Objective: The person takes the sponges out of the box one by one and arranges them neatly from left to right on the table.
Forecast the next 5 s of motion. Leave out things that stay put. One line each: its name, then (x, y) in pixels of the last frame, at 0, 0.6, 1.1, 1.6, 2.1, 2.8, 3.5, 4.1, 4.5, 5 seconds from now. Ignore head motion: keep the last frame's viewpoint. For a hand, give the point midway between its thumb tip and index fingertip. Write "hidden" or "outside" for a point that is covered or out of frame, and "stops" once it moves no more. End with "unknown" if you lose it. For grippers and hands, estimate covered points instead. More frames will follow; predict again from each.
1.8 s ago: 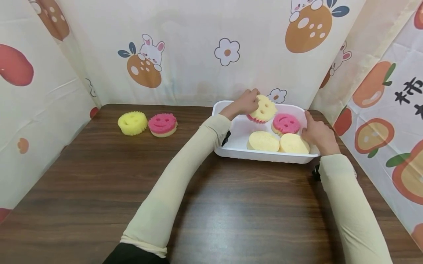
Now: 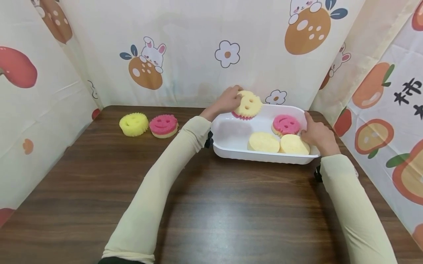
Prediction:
cream and pink smiley sponge: (248, 105) (237, 105) (228, 104) (220, 106) (211, 108) (203, 110) (198, 115) (198, 119) (198, 122) (198, 123)
left hand: (243, 92) (233, 91) (225, 90) (218, 93) (210, 94) (201, 96) (196, 103) (196, 107) (194, 110) (193, 112)

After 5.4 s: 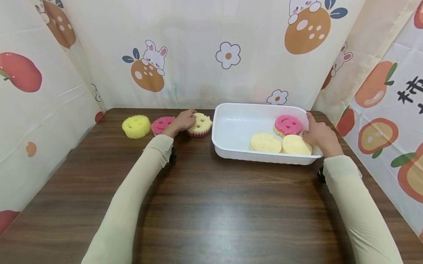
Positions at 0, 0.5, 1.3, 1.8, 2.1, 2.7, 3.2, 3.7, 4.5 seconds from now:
left hand: (195, 113) (195, 114) (195, 115) (194, 113) (195, 111) (196, 107) (200, 104) (205, 102) (214, 101)

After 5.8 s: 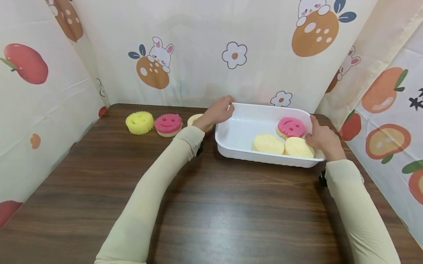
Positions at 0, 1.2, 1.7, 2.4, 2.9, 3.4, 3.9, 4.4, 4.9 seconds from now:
left hand: (235, 103) (251, 110) (255, 110) (254, 116) (259, 120) (263, 126) (266, 128) (267, 130) (267, 132)

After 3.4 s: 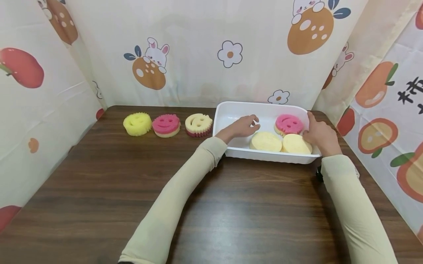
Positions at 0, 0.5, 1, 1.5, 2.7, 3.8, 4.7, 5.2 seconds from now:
left hand: (260, 124) (263, 127) (264, 129) (264, 130) (265, 136) stops

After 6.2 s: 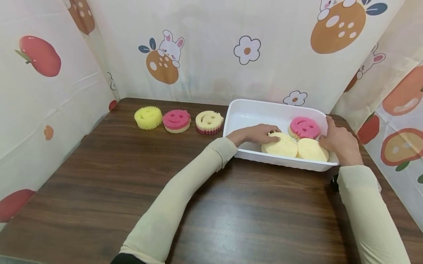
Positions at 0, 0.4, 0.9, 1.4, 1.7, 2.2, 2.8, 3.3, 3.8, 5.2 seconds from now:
plain pale yellow round sponge: (280, 145) (280, 145) (279, 145) (278, 142) (276, 141) (274, 137) (269, 128) (265, 121) (261, 118) (240, 118)
left hand: (282, 137) (282, 138) (282, 137) (280, 132) (278, 129) (275, 124) (268, 114) (262, 106) (259, 103) (239, 103)

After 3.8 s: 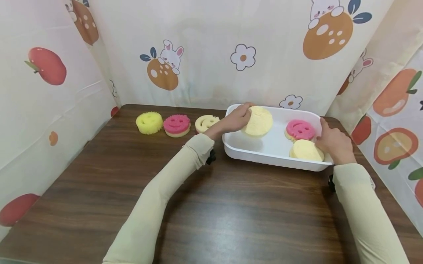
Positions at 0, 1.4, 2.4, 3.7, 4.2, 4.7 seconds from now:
plain pale yellow round sponge: (257, 121) (237, 121) (220, 123) (203, 125) (200, 127) (192, 128)
left hand: (255, 107) (236, 107) (218, 108) (200, 111) (196, 113) (190, 114)

